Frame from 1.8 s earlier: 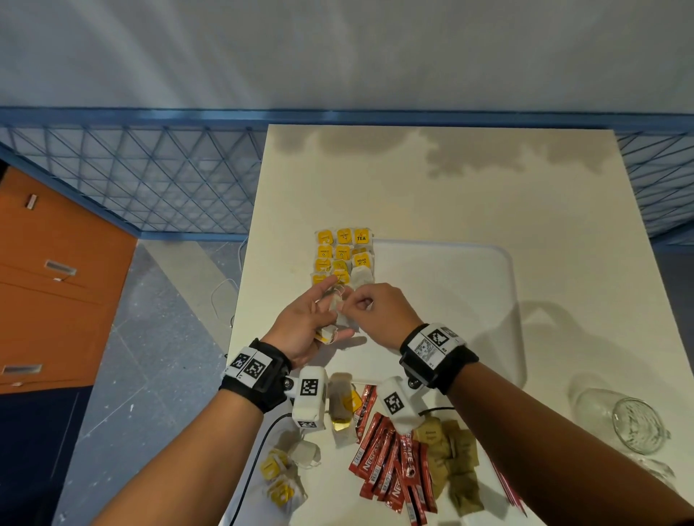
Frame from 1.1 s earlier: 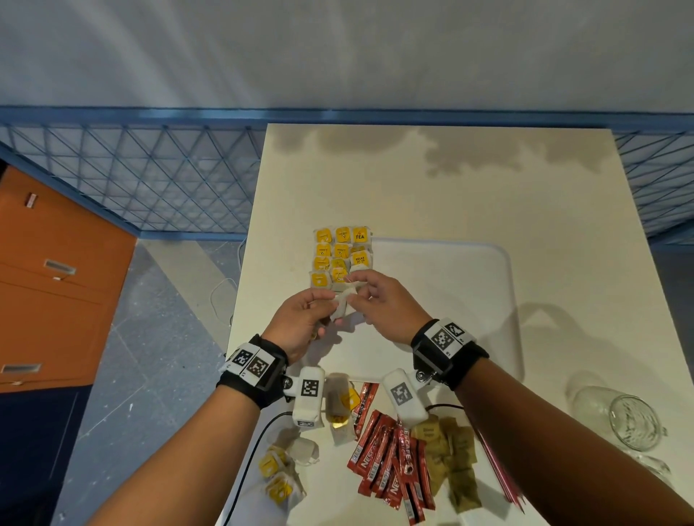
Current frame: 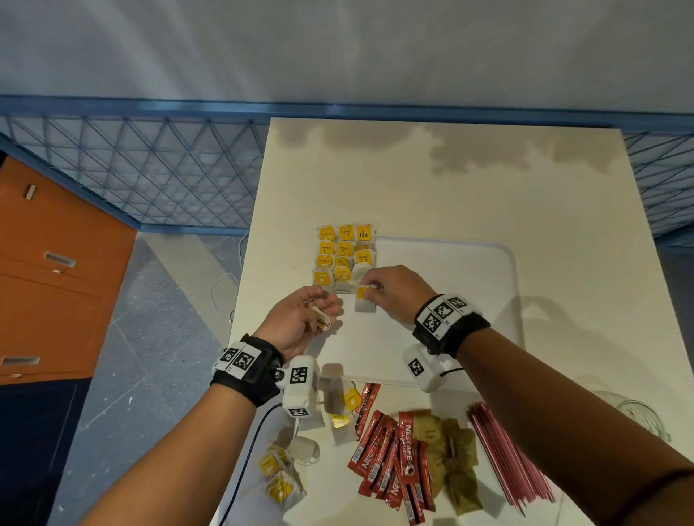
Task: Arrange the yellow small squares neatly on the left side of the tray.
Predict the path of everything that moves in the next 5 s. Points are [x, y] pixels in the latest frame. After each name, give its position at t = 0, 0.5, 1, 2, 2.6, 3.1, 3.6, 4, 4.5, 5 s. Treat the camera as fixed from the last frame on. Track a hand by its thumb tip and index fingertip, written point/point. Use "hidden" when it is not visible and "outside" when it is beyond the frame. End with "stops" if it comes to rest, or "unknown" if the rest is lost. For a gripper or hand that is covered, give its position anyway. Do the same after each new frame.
yellow-tagged tea bag: [322, 319] [330, 311] [340, 306] [342, 321] [341, 295] stops
yellow-tagged tea bag: [342, 427] [342, 427] [342, 427] [342, 427] [342, 427] [342, 427] [342, 427] [340, 426] [330, 413] [318, 408]
yellow-tagged tea bag: [352, 399] [352, 399] [352, 399] [352, 399] [352, 399] [352, 399] [349, 399] [336, 392] [305, 416] [276, 413]
yellow-tagged tea bag: hidden hidden hidden hidden [310, 406] hidden hidden hidden [280, 398] [263, 406]
left hand: [314, 336]/[326, 301] [330, 308]/[334, 296] [339, 303]/[342, 300] [343, 315]/[351, 325] [314, 330]/[323, 329] [335, 383]/[332, 381] [346, 398]/[332, 394] [326, 387]/[327, 389] [279, 428]/[294, 416] [281, 400]/[297, 410]
right hand: [365, 290]/[364, 287] [364, 280]/[364, 277] [342, 311]/[344, 302] [349, 319]/[347, 315] [342, 287]/[341, 284] [342, 293]/[346, 282] [357, 396]/[361, 390] [348, 438]/[347, 420] [338, 427]/[339, 422] [290, 425]/[286, 422]

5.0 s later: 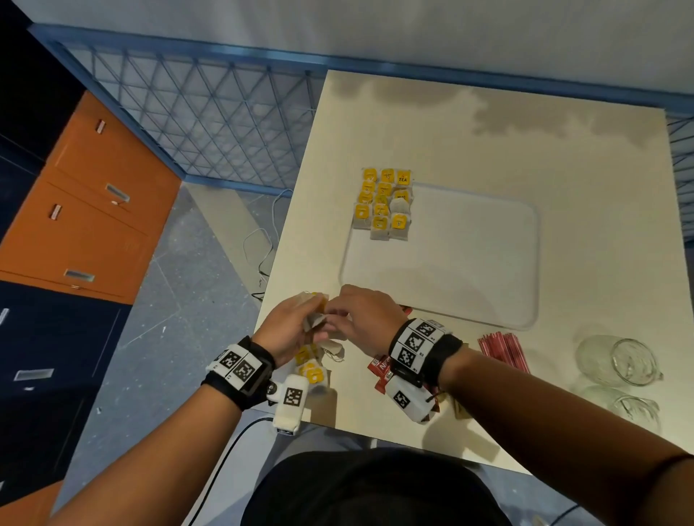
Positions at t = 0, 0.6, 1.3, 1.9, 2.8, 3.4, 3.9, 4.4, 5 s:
yellow-tagged tea bag: [331, 347] [331, 347] [336, 335] [341, 325] [382, 261] [355, 235] [355, 227] [359, 223] [359, 223]
yellow-tagged tea bag: [348, 316] [336, 311] [301, 325] [312, 293] [362, 253] [327, 226] [327, 234] [352, 245] [379, 233]
yellow-tagged tea bag: [318, 303] [299, 306] [297, 301] [303, 297] [352, 253] [325, 228] [324, 233] [340, 244] [344, 242]
yellow-tagged tea bag: [304, 304] [285, 307] [282, 303] [295, 296] [345, 253] [314, 230] [312, 234] [330, 245] [332, 246]
left hand: [323, 295]/[334, 306] [311, 312]/[312, 319] [303, 304]/[311, 302] [325, 304]/[326, 297] [368, 260]/[363, 268] [329, 251]/[337, 229] [333, 251]/[340, 238] [358, 257]/[356, 257] [346, 254]/[356, 256]
right hand: [327, 315]/[323, 316] [341, 315]/[342, 321] [321, 345]/[322, 330] [348, 326]/[355, 330] [382, 262]/[382, 271] [362, 229]/[366, 239] [362, 218]/[365, 216] [360, 248]/[361, 250] [379, 236]/[386, 251]

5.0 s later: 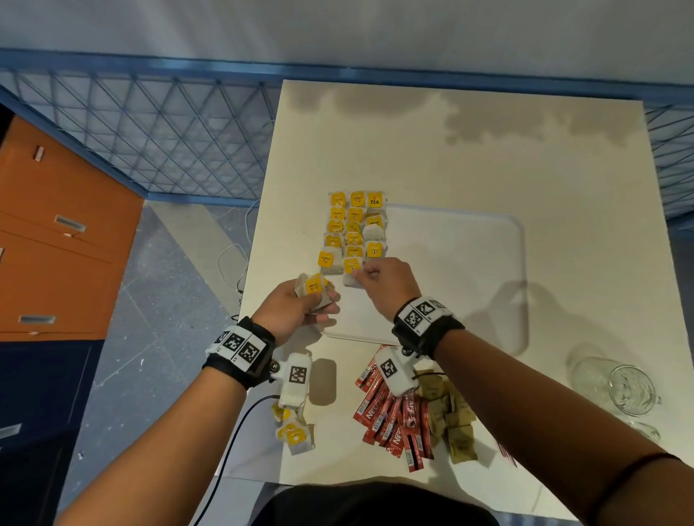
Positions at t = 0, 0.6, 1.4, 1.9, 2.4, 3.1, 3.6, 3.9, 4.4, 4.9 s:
yellow-tagged tea bag: [314, 286] [331, 288] [374, 275] [372, 269] [375, 264] stops
yellow-tagged tea bag: [303, 285] [307, 287] [324, 287] [329, 298] [336, 301] [350, 295] [351, 294] [341, 292] [328, 276] [329, 272]
left hand: [318, 296]/[330, 295] [329, 293]/[331, 296] [329, 276]/[337, 299] [316, 269]/[349, 294] [332, 298]/[354, 299] [347, 294]/[343, 295] [347, 293]/[348, 293] [336, 297]/[339, 292] [315, 294]/[313, 283] [331, 280]/[317, 274]
right hand: [353, 270]/[362, 287] [343, 271]/[346, 275] [378, 271]/[378, 273] [373, 260]/[378, 253] [356, 286]/[352, 284] [361, 286]/[354, 287] [362, 289]/[359, 301] [348, 298]/[348, 300] [333, 276]/[333, 280] [352, 270]/[351, 263]

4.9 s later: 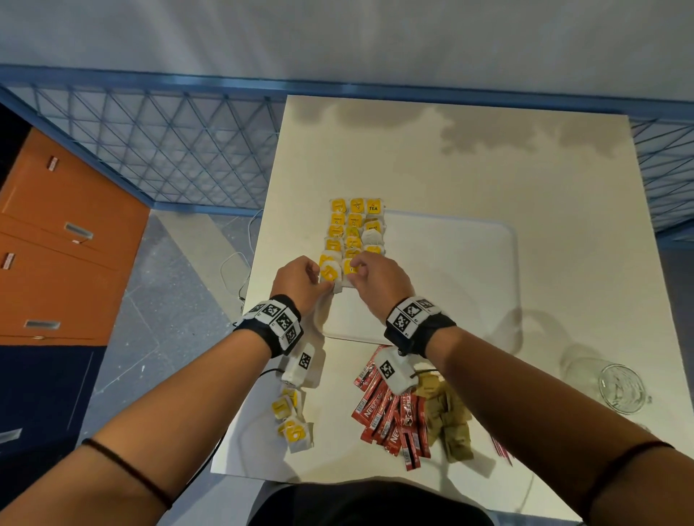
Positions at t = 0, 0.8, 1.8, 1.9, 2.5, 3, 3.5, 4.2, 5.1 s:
yellow-tagged tea bag: [296, 434] [296, 434] [298, 406] [304, 397] [336, 360] [353, 315] [341, 299] [326, 285] [329, 279]
yellow-tagged tea bag: hidden hidden hidden hidden hidden [325, 336] [310, 326] [291, 314] [335, 323]
yellow-tagged tea bag: hidden hidden hidden hidden hidden hidden hidden [283, 308] [315, 319]
yellow-tagged tea bag: [284, 407] [284, 407] hidden hidden hidden hidden hidden [276, 307] [311, 315]
left hand: [331, 283]/[318, 277] [316, 302]/[309, 303] [313, 419]/[308, 404] [319, 411]/[315, 396] [339, 379]/[348, 356] [345, 335]/[351, 320] [339, 308]/[339, 320] [290, 324]/[294, 297] [329, 328]/[338, 313]
right hand: [352, 272]/[351, 266] [351, 316]/[351, 308] [326, 389]/[322, 387] [323, 390]/[322, 390] [342, 351]/[339, 357] [367, 319]/[367, 321] [346, 298]/[348, 303] [331, 278]/[330, 280] [336, 315]/[338, 318]

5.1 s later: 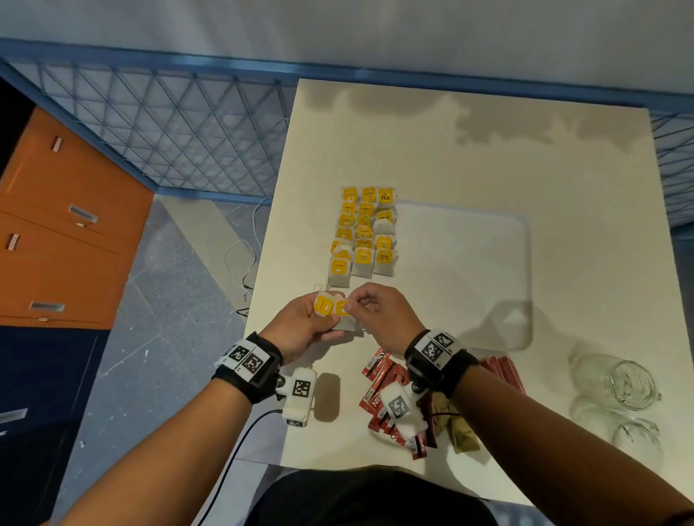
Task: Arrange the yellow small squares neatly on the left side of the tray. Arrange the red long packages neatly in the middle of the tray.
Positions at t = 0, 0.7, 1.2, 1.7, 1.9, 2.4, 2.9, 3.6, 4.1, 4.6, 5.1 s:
yellow-tagged tea bag: [345, 312] [360, 275] [361, 271] stops
yellow-tagged tea bag: [325, 307] [334, 297] [340, 297] [359, 297] [373, 289] [381, 272] stops
yellow-tagged tea bag: [322, 304] [318, 296] [318, 295] [334, 290] [337, 289] [360, 291] stops
bunch of red Nescafe sticks: [387, 400] [387, 400] [387, 400] [387, 400] [387, 400] [387, 400] [387, 400] [403, 402] [400, 383] [395, 361] [379, 341]
left hand: [339, 317]/[348, 302] [335, 302]/[340, 303] [339, 301]/[338, 305] [338, 293]/[344, 298] [339, 292]/[340, 301] [363, 293]/[348, 292] [366, 289]/[345, 285] [408, 418]/[383, 365] [405, 400]/[387, 359] [402, 391]/[395, 386] [403, 365]/[388, 384]
right hand: [346, 304]/[349, 307] [358, 269]/[360, 268] [353, 271]/[354, 272] [359, 301]/[359, 303] [375, 290]/[380, 296] [384, 273]/[392, 271] [392, 271]/[400, 274] [420, 400]/[443, 423] [398, 432]/[423, 408] [409, 405]/[415, 407] [438, 409]/[444, 430]

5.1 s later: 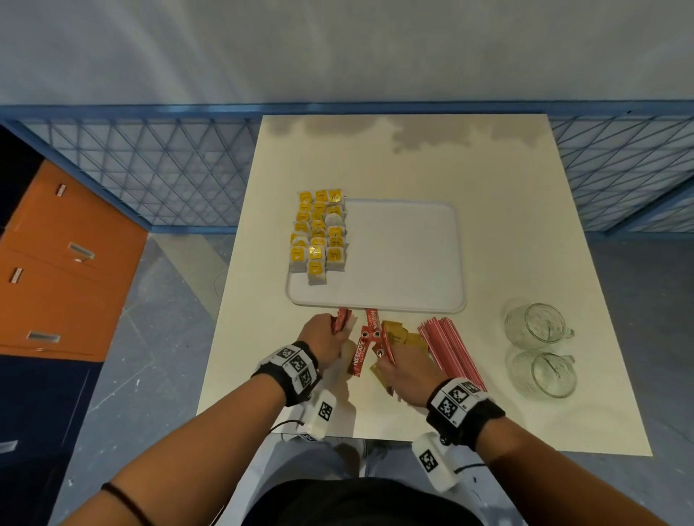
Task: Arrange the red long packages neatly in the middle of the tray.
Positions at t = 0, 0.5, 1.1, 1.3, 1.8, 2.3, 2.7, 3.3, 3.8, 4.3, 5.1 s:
bunch of red Nescafe sticks: [343, 324] [344, 308] [321, 312] [314, 311] [324, 291] [343, 254] [338, 213] [331, 197] [323, 204] [328, 212] [324, 211]
red Nescafe stick: [361, 351] [361, 351] [361, 351] [363, 329] [365, 282] [380, 230] [365, 216] [366, 199] [368, 203] [365, 198] [365, 194]
red Nescafe stick: hidden hidden hidden hidden hidden hidden hidden hidden hidden [341, 201] [363, 200]
left hand: [352, 327]/[340, 344] [361, 287]/[358, 317] [332, 298]/[340, 309] [326, 300]/[330, 308] [348, 282]/[338, 294] [364, 258]/[363, 265] [358, 206]/[355, 220] [348, 194]/[344, 203] [334, 204]/[337, 207] [345, 210]/[343, 218] [339, 203]/[342, 214]
right hand: [382, 358]/[390, 377] [365, 308]/[365, 323] [358, 328]/[368, 324] [358, 333]/[374, 335] [357, 286]/[375, 309] [369, 233]/[386, 256] [368, 223]/[381, 237] [383, 197]/[378, 197] [383, 201]/[381, 208] [374, 188]/[376, 201] [379, 199]/[381, 214]

